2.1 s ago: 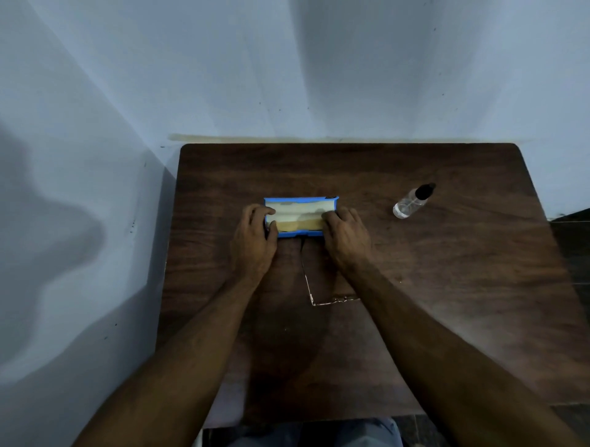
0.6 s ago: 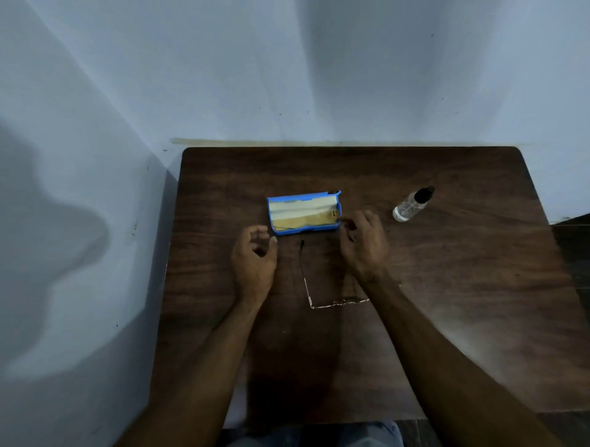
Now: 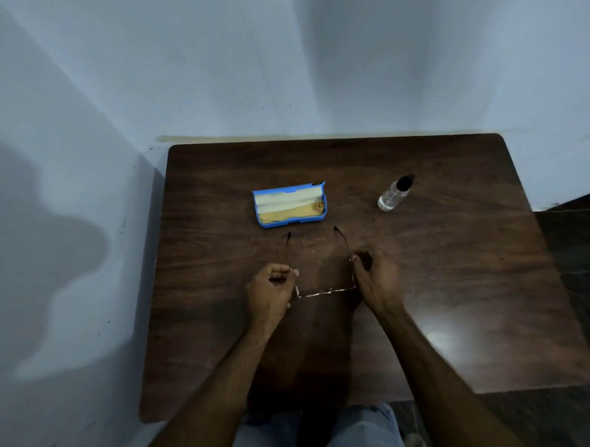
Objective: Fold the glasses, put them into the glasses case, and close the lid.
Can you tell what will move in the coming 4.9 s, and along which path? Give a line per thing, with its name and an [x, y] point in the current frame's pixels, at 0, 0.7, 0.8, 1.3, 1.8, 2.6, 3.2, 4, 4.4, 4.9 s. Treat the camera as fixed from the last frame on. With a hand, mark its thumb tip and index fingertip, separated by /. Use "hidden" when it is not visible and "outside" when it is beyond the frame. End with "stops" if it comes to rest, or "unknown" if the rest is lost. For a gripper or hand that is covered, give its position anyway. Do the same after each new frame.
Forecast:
wire-frame eyeglasses: [325, 291] [341, 256] [346, 249] [378, 230] [375, 213] [355, 215] [318, 215] [293, 210] [292, 206] [288, 207]
left hand: [297, 271]/[291, 270] [297, 229]/[293, 217] [298, 214]/[295, 203] [323, 185]/[318, 168] [336, 193]/[349, 170] [348, 226]/[344, 204] [303, 210]/[311, 222] [265, 207]/[268, 206] [261, 219]/[256, 207] [262, 221]/[256, 207]
right hand: [355, 256]/[355, 254] [380, 238]/[385, 214] [387, 228]/[390, 204] [410, 224]/[395, 217] [404, 204]/[416, 191] [382, 195]/[385, 185] [347, 208]/[340, 192] [303, 211]/[302, 202] [300, 217]/[300, 201] [292, 214]/[294, 207]

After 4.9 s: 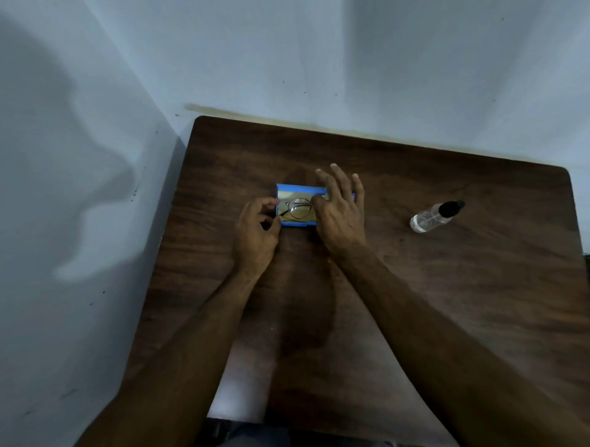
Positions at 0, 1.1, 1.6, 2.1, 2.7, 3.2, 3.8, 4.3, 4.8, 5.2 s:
left hand: [281, 219]/[277, 202] [282, 219]/[276, 201] [283, 219]/[276, 200] [283, 219]/[276, 200] [284, 219]/[276, 200] [285, 220]/[277, 200] [284, 218]/[276, 200] [270, 210]/[273, 202] [283, 201]/[276, 200] [284, 206]/[275, 193]
right hand: [315, 217]/[318, 210] [320, 204]/[322, 200] [311, 215]/[315, 218] [315, 219]/[316, 218] [316, 215]/[320, 219] [323, 212]/[321, 205] [366, 187]/[362, 180] [345, 214]/[350, 209] [343, 218]/[347, 203] [343, 218]/[348, 201]

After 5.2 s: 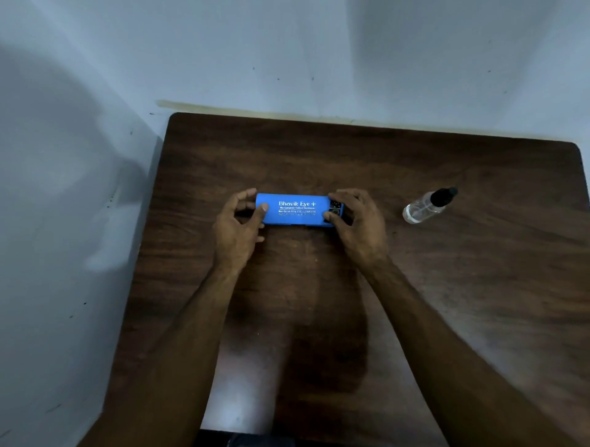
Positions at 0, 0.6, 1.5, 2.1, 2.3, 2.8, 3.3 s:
blue glasses case: [299, 210] [299, 210] [293, 155] stops
clear spray bottle with black cap: [428, 206] [428, 206] [428, 206] [428, 206] [428, 206] [426, 201] [372, 147]
left hand: [264, 205]/[255, 191] [262, 203]/[255, 193] [259, 147]/[254, 144] [259, 152]/[241, 141] [296, 189]/[290, 167] [410, 217]/[408, 198] [365, 164]/[355, 149]
right hand: [328, 214]/[332, 194] [327, 215]/[341, 192] [327, 157]/[339, 140] [335, 168]/[349, 149] [357, 218]/[362, 202] [425, 216]/[435, 197] [375, 168]/[378, 144]

